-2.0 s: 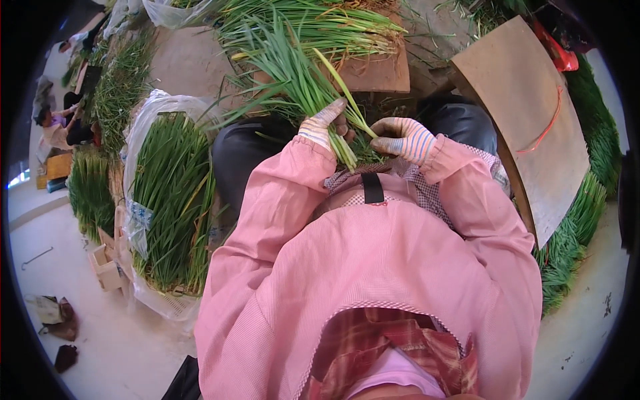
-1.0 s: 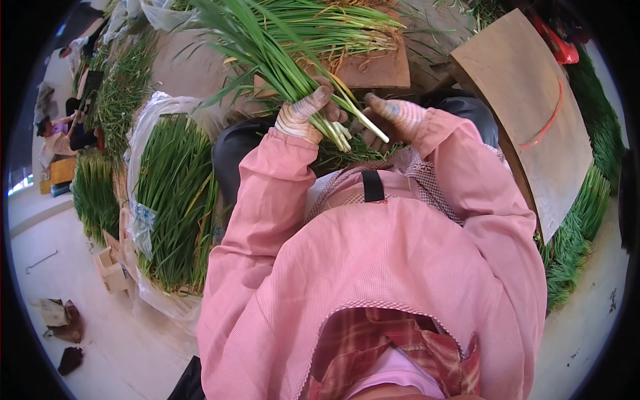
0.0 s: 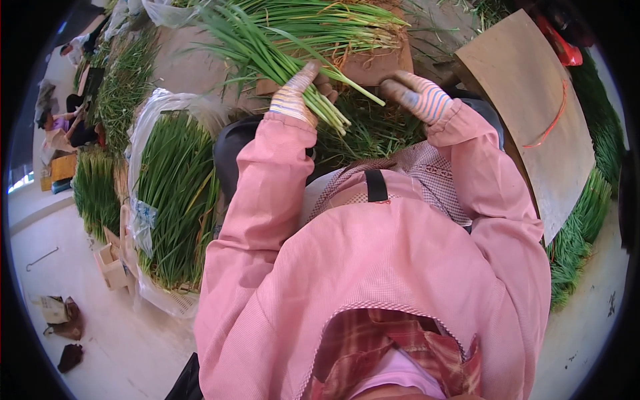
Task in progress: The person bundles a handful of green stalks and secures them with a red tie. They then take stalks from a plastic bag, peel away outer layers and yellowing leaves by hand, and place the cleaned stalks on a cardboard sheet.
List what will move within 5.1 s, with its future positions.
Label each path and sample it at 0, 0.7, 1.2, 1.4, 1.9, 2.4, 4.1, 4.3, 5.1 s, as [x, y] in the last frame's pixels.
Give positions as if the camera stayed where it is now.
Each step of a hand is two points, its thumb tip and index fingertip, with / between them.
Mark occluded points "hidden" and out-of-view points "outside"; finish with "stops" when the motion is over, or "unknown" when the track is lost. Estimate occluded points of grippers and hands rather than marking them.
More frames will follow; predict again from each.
bunch of green stalks: [275, 65] [285, 61] [210, 56] [264, 54] [219, 47] [387, 1] [324, 35] [335, 54] [449, 149]
left hand: [313, 64]/[314, 69] [306, 50]/[307, 43] [271, 43]/[262, 33] [312, 48]/[303, 40] [280, 40]/[274, 34] [371, 36]/[380, 31] [400, 62]/[387, 60] [383, 61]/[391, 55] [438, 122]/[434, 111]
right hand: [384, 87]/[381, 84] [350, 115]/[340, 95] [376, 116]/[374, 95] [356, 96]/[345, 75] [399, 151]/[399, 131] outside [396, 112]/[394, 70] [422, 132]/[419, 97] [480, 195]/[488, 171]

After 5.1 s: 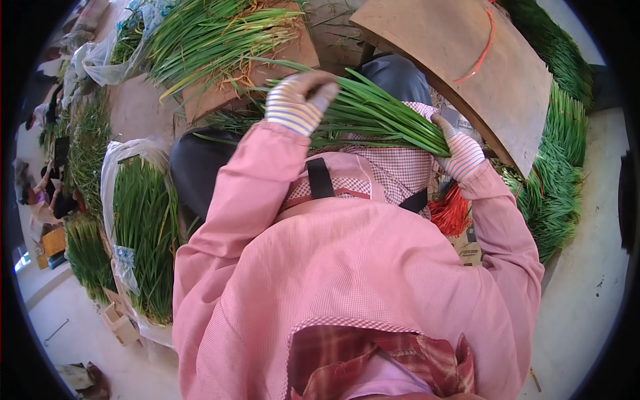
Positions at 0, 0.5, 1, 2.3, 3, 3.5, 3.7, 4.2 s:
bunch of green stalks: [380, 115] [377, 116] [385, 120] [401, 139] [403, 144] [410, 139] [403, 140] [415, 139]
left hand: [336, 88]/[331, 80] [369, 108]/[364, 96] [367, 109]/[363, 105] [234, 124]/[235, 113] [354, 117]/[348, 116] [290, 86]/[289, 59] [304, 90]/[306, 74] [346, 132]/[343, 124]
right hand: [429, 148]/[429, 120] [431, 149]/[418, 118] [428, 147]/[421, 121] [474, 153]/[470, 153] [468, 173]/[466, 159] [477, 165]/[476, 153] [480, 181]/[477, 158] [480, 154]/[474, 154]

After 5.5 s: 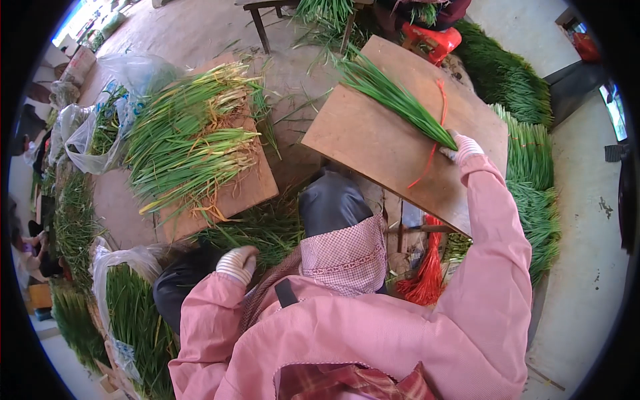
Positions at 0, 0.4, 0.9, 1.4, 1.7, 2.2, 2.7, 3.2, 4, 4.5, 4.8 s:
green stalks with yellowing leaves: hidden hidden hidden hidden hidden [199, 176] [170, 167] [167, 196] [173, 217] [180, 212] [186, 203]
left hand: [253, 258]/[257, 253] [226, 208]/[212, 194] [264, 277]/[266, 266] [263, 239]/[267, 227] [222, 226]/[224, 217] [233, 225]/[235, 218] [213, 187]/[214, 189] [200, 193]/[200, 195] [210, 210]/[205, 187] [214, 209]/[204, 202] [216, 205]/[207, 201]
right hand: [442, 151]/[444, 131] [448, 136]/[459, 110] [247, 157]/[243, 152] [243, 171]/[244, 158] [242, 155]/[245, 151] [245, 176]/[244, 159] [228, 185]/[230, 175] [214, 198]/[215, 197] [214, 209]/[216, 212] [217, 205]/[215, 203] [218, 197]/[218, 198]

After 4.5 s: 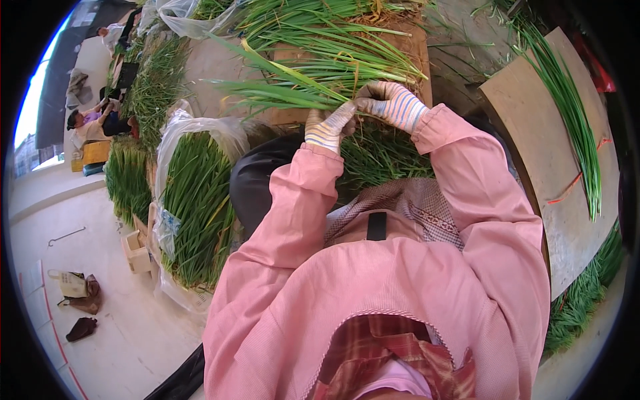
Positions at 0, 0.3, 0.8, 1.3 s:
green stalks with yellowing leaves: [305, 95] [316, 87] [319, 90] [312, 97]

